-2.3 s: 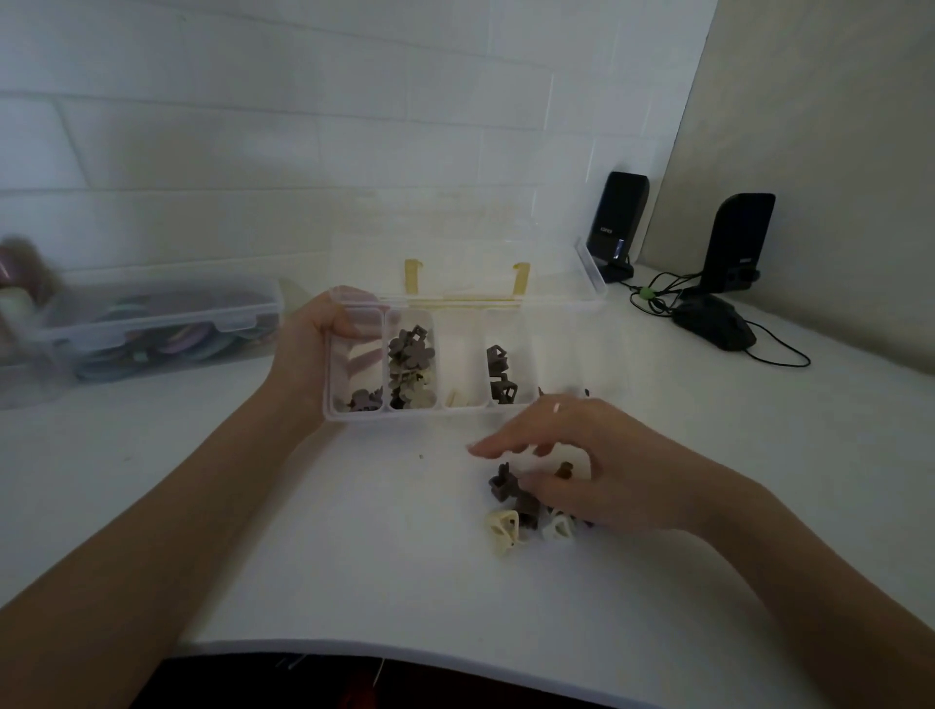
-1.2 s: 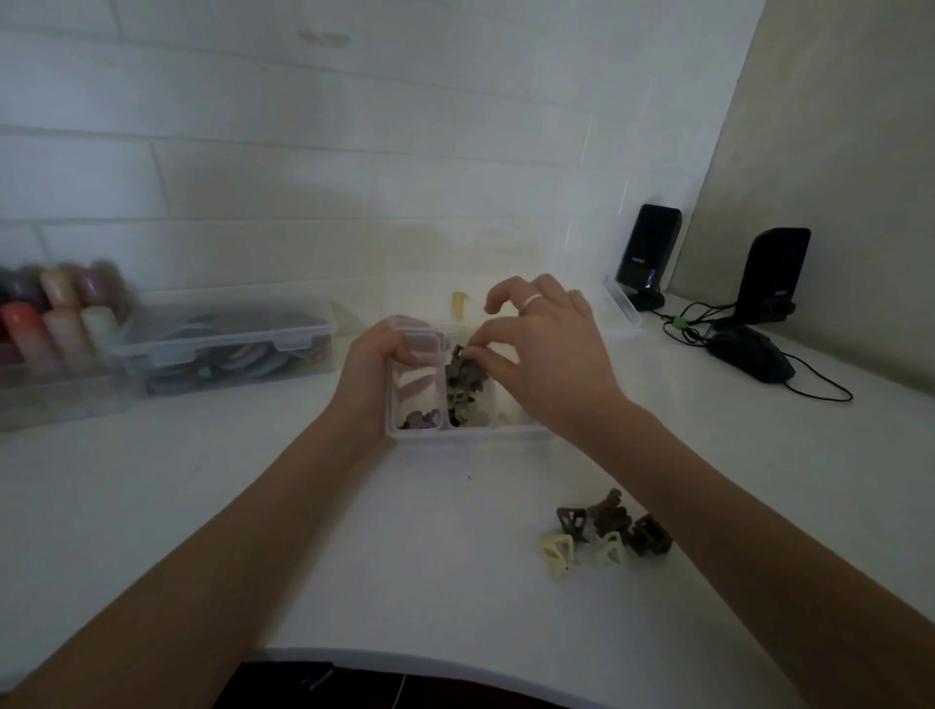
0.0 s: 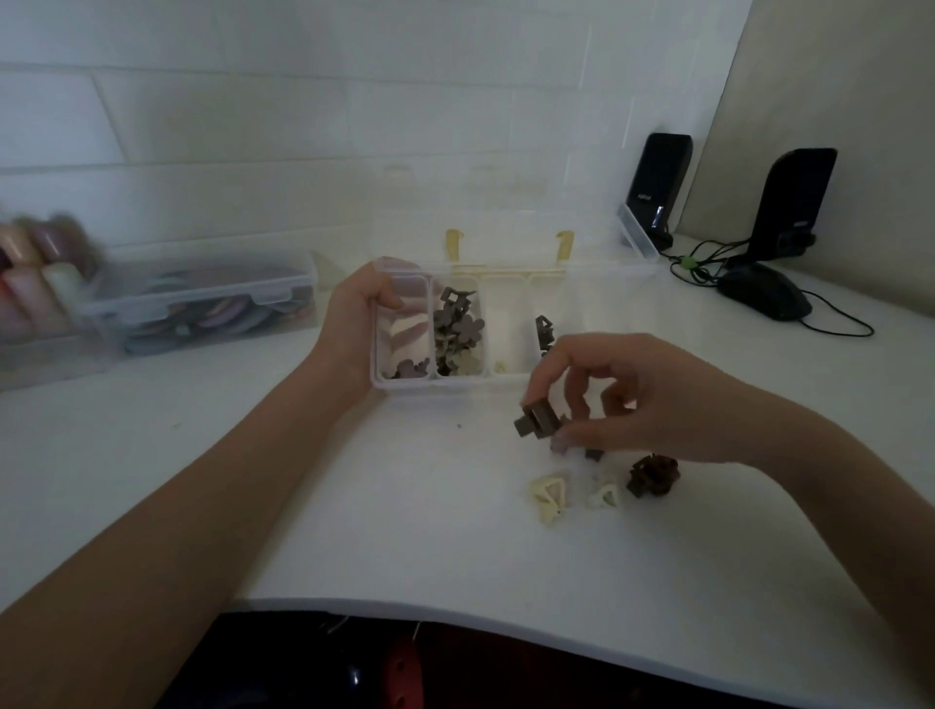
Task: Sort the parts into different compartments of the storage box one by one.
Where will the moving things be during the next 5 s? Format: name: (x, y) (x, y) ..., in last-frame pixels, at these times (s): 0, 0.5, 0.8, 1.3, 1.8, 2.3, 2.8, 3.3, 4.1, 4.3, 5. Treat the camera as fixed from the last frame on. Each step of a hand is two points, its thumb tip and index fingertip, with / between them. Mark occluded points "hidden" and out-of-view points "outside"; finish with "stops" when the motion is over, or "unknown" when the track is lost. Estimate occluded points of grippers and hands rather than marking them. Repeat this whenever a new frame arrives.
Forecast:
clear storage box with yellow handle: (508, 327) (512, 328) (513, 329) (513, 330) (513, 328) (513, 329) (520, 332) (530, 337) (524, 331) stops
dark brown triangular hair clip: (538, 421) (564, 328) (596, 285) (553, 352) stops
cream hair clip: (548, 497) (548, 497) (548, 497) (548, 497) (548, 497) (526, 446) (586, 325) (575, 313) (545, 319) stops
left hand: (401, 309)/(416, 283) (402, 311)/(419, 282) (395, 315)/(418, 281) (397, 315)/(417, 282) (398, 313)/(418, 283) (397, 313)/(416, 281) (404, 318)/(424, 285) (410, 322)/(434, 289) (411, 318)/(433, 292) (405, 317)/(424, 287) (406, 316)/(425, 284)
right hand: (551, 442)/(533, 406) (566, 347)/(570, 303) (601, 303)/(615, 278) (564, 355)/(545, 349) (544, 514)/(514, 477) (538, 457)/(507, 429) (575, 329)/(588, 317) (564, 317)/(586, 330) (547, 407)/(553, 388) (538, 426)/(542, 404) (536, 450)/(526, 432)

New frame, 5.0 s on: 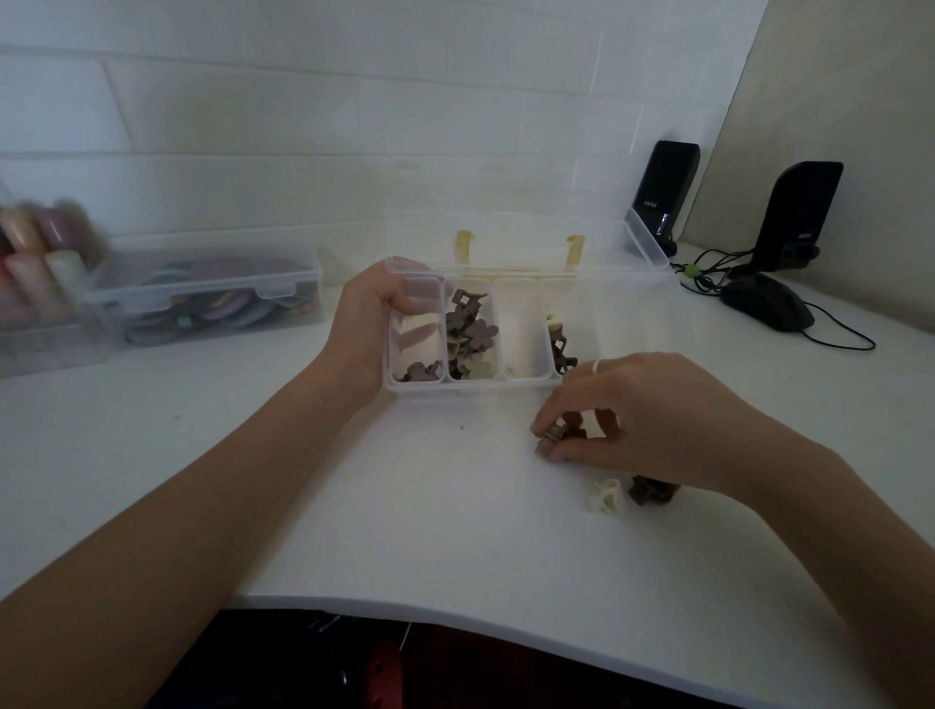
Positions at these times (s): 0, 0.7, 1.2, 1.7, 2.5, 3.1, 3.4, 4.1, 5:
tan hair clip: (555, 433) (451, 299) (413, 359) stops
dark grey hair clip: (588, 447) (588, 447) (588, 447) (588, 447) (569, 437) (576, 402) (599, 350) (536, 352) (515, 388)
left hand: (412, 315)/(432, 284) (425, 291)/(432, 285) (421, 290)/(432, 298) (422, 299)/(433, 290) (417, 298)/(430, 283) (417, 300)/(430, 285) stops
right hand: (540, 454)/(530, 435) (452, 310)/(452, 291) (453, 353)/(420, 378) (453, 298)/(413, 313) (569, 450)/(555, 425) (572, 424)/(564, 399) (601, 361)/(604, 343) (543, 361)/(545, 347) (604, 519)/(594, 453)

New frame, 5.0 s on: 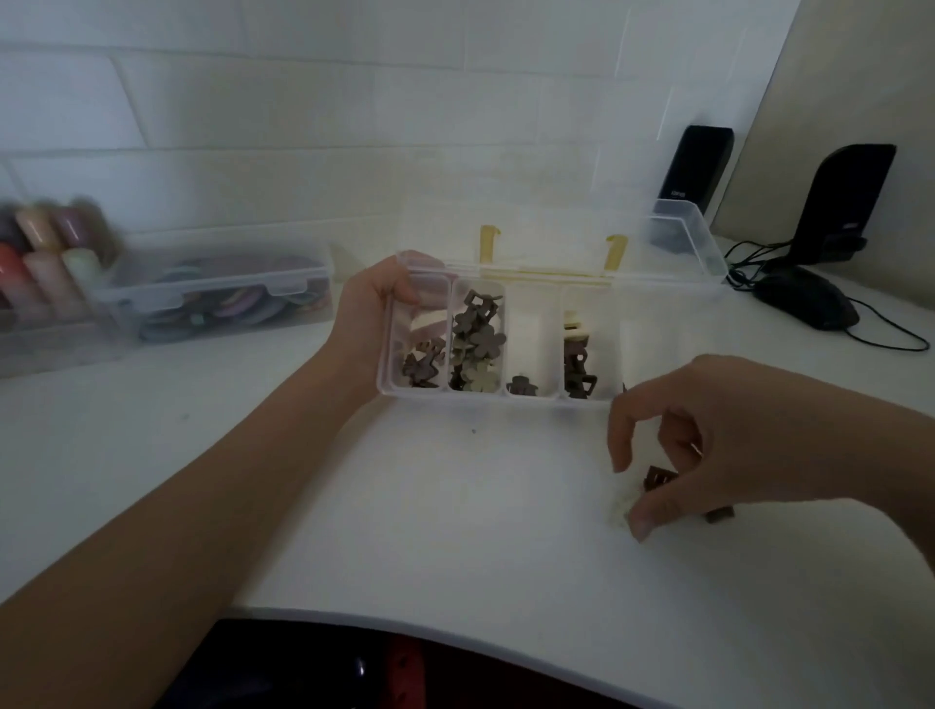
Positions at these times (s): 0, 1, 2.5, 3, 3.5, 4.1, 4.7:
white triangular hair clip: (627, 507) (585, 350) (526, 376) stops
brown rectangular hair clip: (659, 478) (659, 478) (676, 505) (635, 464) (602, 343) (606, 340) (590, 357)
small brown hair clip: (719, 513) (719, 513) (719, 513) (719, 513) (719, 513) (719, 513) (707, 426)
left hand: (420, 299)/(438, 278) (425, 300)/(441, 281) (427, 309)/(446, 285) (423, 310)/(444, 285) (431, 312)/(450, 286) (431, 311)/(449, 284) (429, 305)/(450, 294)
right hand: (623, 539)/(613, 464) (589, 357)/(623, 367) (677, 487)/(697, 474) (636, 442)/(659, 442) (599, 344)/(622, 350) (610, 352)/(587, 323) (596, 469)/(652, 462)

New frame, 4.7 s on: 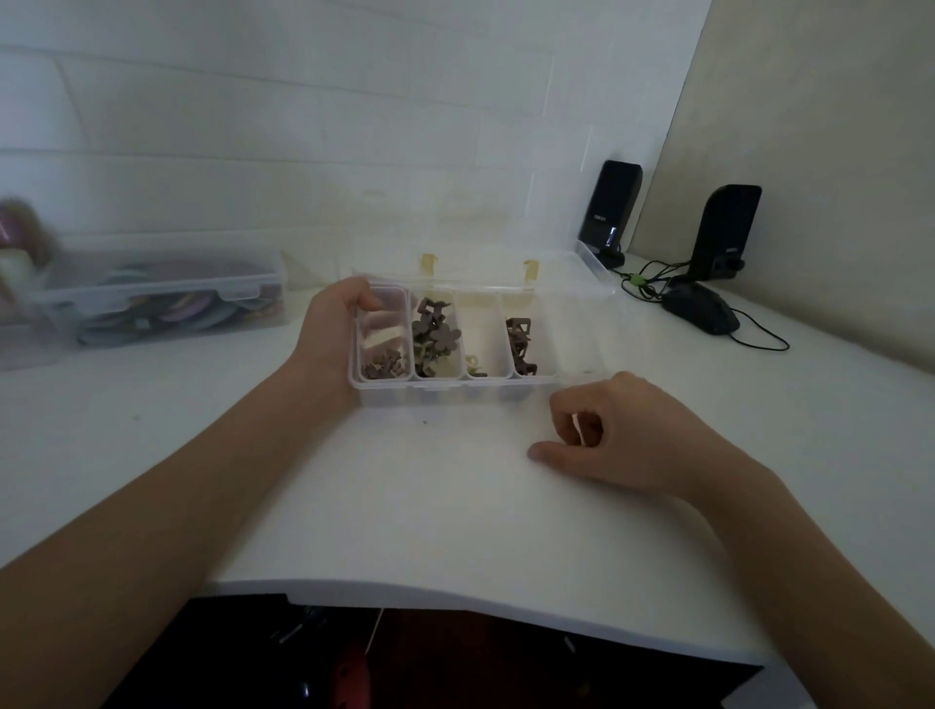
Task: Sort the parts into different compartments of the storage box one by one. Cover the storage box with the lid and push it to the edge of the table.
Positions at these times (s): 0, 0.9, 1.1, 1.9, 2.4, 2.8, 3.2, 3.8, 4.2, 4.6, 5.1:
clear storage box with yellow handle: (482, 338) (480, 341) (475, 340) (456, 342) (470, 347) (472, 340) (475, 341) (486, 352) stops
small brown hair clip: (604, 391) (599, 317) (623, 304) (589, 338) (549, 369) (562, 389) (562, 389) (562, 389) (562, 389) (562, 389) hidden
left hand: (383, 309)/(403, 299) (372, 313)/(392, 291) (371, 315)/(385, 288) (340, 295)/(356, 273) (347, 317)/(365, 285) (373, 302)/(408, 264) (379, 302)/(396, 227) (390, 288)/(383, 283) (387, 301)/(395, 267) (384, 299)/(413, 291) (450, 375)/(425, 300)
right hand: (531, 448)/(576, 441) (587, 331)/(598, 305) (617, 310)/(619, 305) (585, 348)/(574, 336) (554, 356)/(551, 356) (604, 315)/(616, 275) (602, 313)/(628, 274) (640, 288)/(623, 284) (616, 328)/(623, 271) (604, 329)/(574, 329) (558, 368)/(583, 331)

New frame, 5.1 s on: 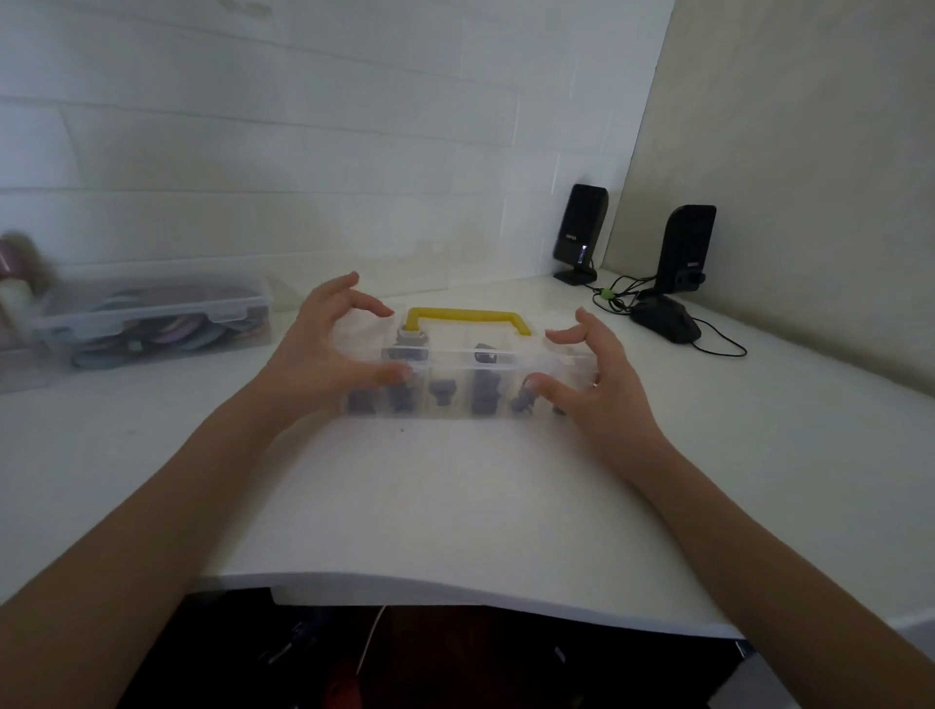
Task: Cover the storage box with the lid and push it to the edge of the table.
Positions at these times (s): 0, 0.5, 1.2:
clear storage box with yellow handle: (459, 367) (461, 360) (392, 304)
left hand: (423, 385)/(399, 317) (424, 369)/(403, 322) (348, 320)/(362, 298)
right hand: (523, 376)/(545, 342) (528, 364)/(545, 333) (424, 313)/(437, 263)

